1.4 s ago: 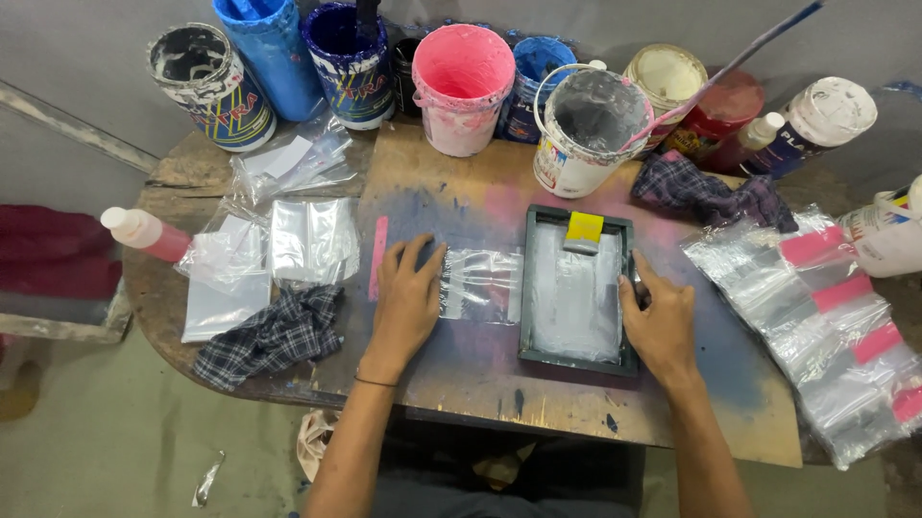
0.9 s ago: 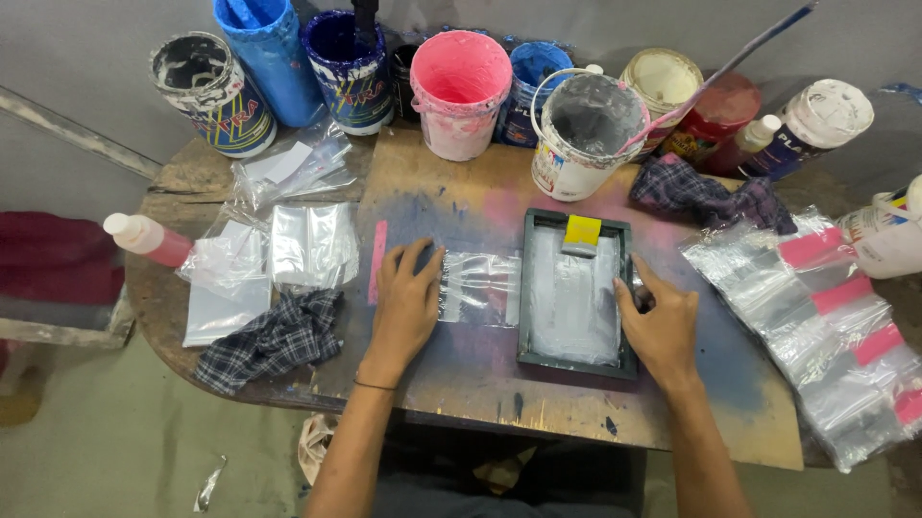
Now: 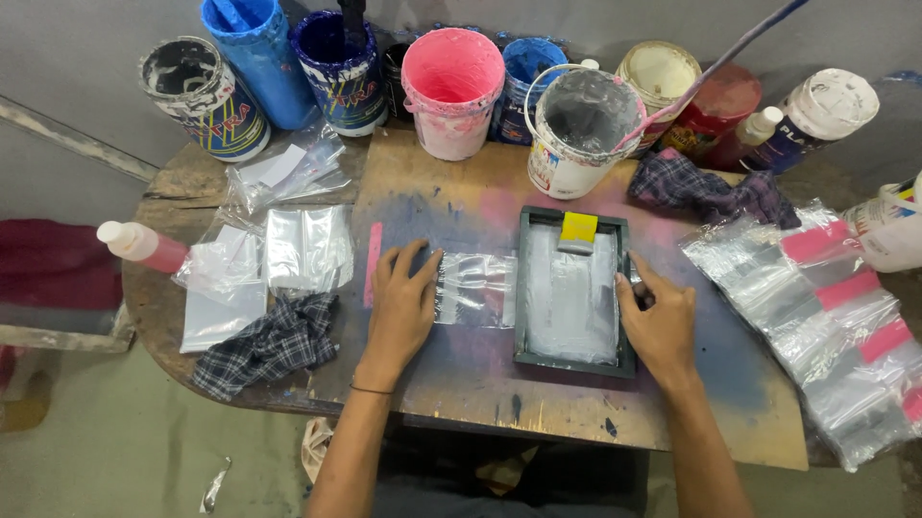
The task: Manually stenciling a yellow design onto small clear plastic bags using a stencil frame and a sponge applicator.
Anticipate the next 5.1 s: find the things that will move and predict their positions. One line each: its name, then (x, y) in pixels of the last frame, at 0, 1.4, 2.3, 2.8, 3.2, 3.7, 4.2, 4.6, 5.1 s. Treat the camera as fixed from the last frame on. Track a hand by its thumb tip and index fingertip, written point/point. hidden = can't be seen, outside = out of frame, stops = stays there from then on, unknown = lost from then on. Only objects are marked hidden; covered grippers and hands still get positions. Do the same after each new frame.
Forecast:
small yellow squeegee applicator: (578, 230) (573, 225) (565, 320) (573, 259) (568, 327) (577, 228) (575, 318) (571, 260) (553, 280)
left hand: (428, 280)/(442, 254) (515, 266)/(522, 242) stops
right hand: (615, 278)/(628, 254) (575, 232)/(577, 213) (586, 327)/(569, 327) (586, 266)/(575, 258) (586, 353)/(567, 323) (593, 232)/(578, 226) (606, 337)/(577, 320) (594, 263)/(578, 256) (580, 285)/(557, 279)

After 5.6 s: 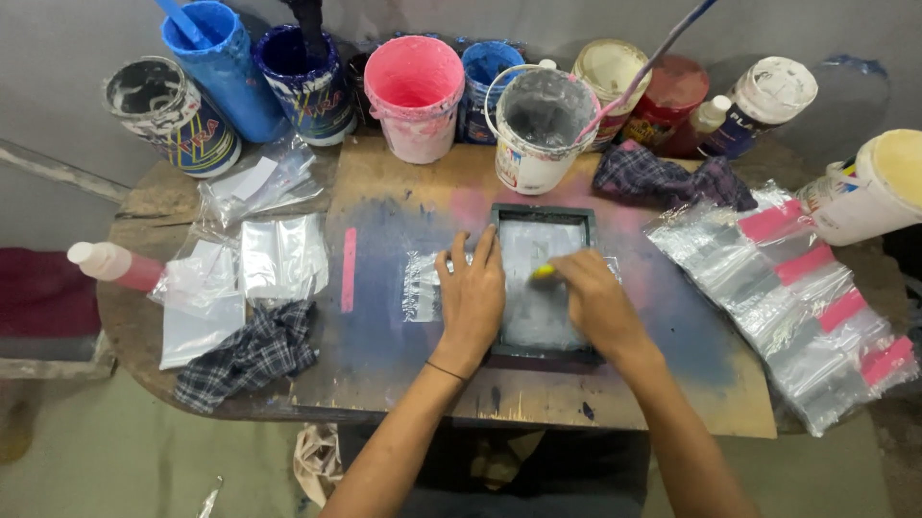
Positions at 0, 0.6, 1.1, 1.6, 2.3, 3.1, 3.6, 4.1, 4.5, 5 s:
small yellow squeegee applicator: (545, 273) (545, 316) (556, 236) (559, 315) (534, 238) (546, 249) (544, 320) (530, 232) (522, 295) (548, 247)
right hand: (568, 274)/(546, 269) (570, 333)/(544, 319) (582, 240)/(561, 232) (584, 321)/(561, 312) (553, 239)/(536, 237) (564, 252)/(548, 243) (568, 335)/(542, 325) (548, 233)/(535, 228) (547, 296)/(526, 298) (570, 248)/(551, 242)

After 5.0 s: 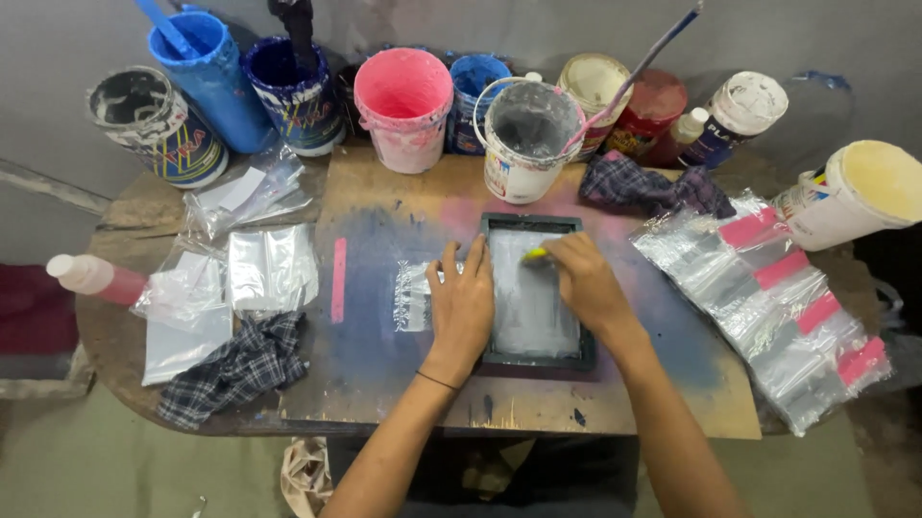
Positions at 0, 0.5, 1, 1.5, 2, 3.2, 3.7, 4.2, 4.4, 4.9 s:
small yellow squeegee applicator: (537, 255) (533, 308) (531, 269) (535, 337) (552, 243) (531, 260) (532, 290) (516, 259) (518, 316) (534, 258)
right hand: (559, 255)/(540, 250) (559, 311)/(536, 302) (548, 272)/(532, 264) (560, 353)/(541, 335) (576, 249)/(559, 239) (553, 264)/(535, 261) (556, 296)/(538, 287) (533, 257)/(515, 257) (542, 318)/(522, 312) (551, 261)/(537, 252)

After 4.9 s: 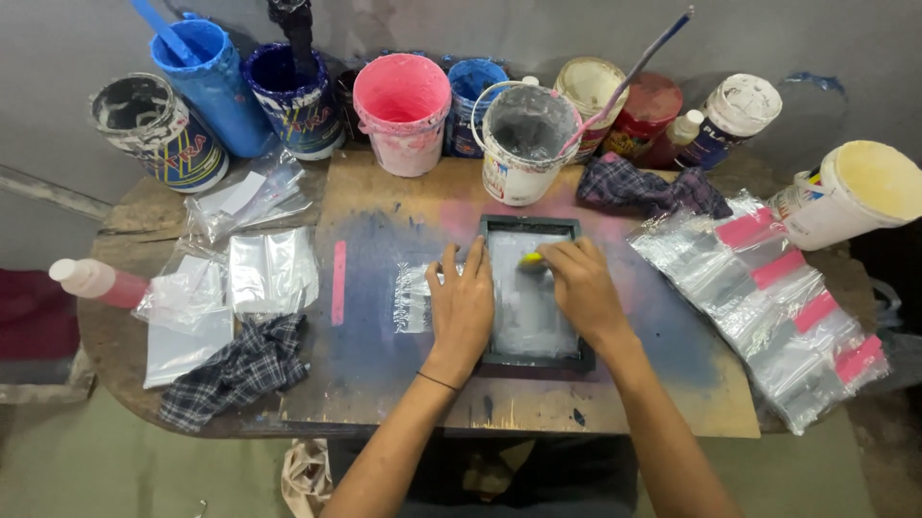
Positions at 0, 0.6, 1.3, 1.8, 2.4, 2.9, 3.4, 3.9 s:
small yellow squeegee applicator: (533, 259) (537, 344) (551, 268) (548, 301) (528, 300) (521, 251) (509, 290) (528, 263)
right hand: (550, 262)/(536, 253) (562, 355)/(543, 338) (574, 272)/(559, 266) (567, 305)/(554, 300) (553, 302)/(532, 296) (539, 254)/(527, 246) (528, 290)/(511, 290) (550, 267)/(534, 260)

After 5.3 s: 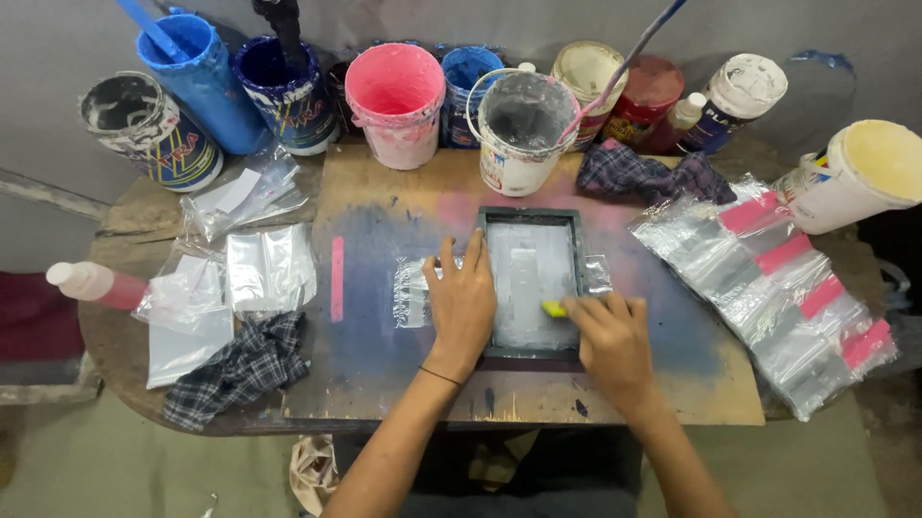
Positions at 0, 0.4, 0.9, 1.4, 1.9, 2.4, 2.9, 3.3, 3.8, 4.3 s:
small yellow squeegee applicator: (555, 308) (545, 277) (531, 253) (535, 290) (517, 237) (525, 310) (524, 266) (542, 316) (543, 233) (543, 310)
right hand: (583, 315)/(564, 306) (560, 284)/(555, 275) (548, 254)/(534, 250) (554, 295)/(540, 286) (533, 237)/(522, 232) (546, 312)/(527, 304) (542, 270)/(528, 267) (561, 317)/(549, 315) (559, 234)/(550, 228) (563, 313)/(549, 304)

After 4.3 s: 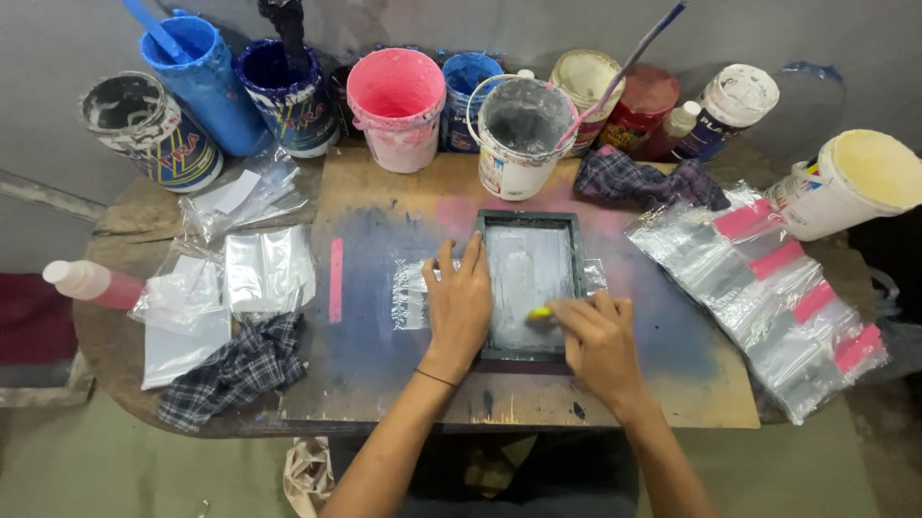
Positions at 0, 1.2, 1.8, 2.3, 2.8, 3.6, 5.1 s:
small yellow squeegee applicator: (540, 314) (534, 272) (534, 333) (542, 225) (543, 333) (521, 266) (539, 262)
right hand: (560, 317)/(546, 308) (550, 275)/(537, 265) (551, 346)/(538, 330) (556, 224)/(547, 219) (571, 338)/(551, 325) (537, 266)/(527, 262) (557, 263)/(550, 258)

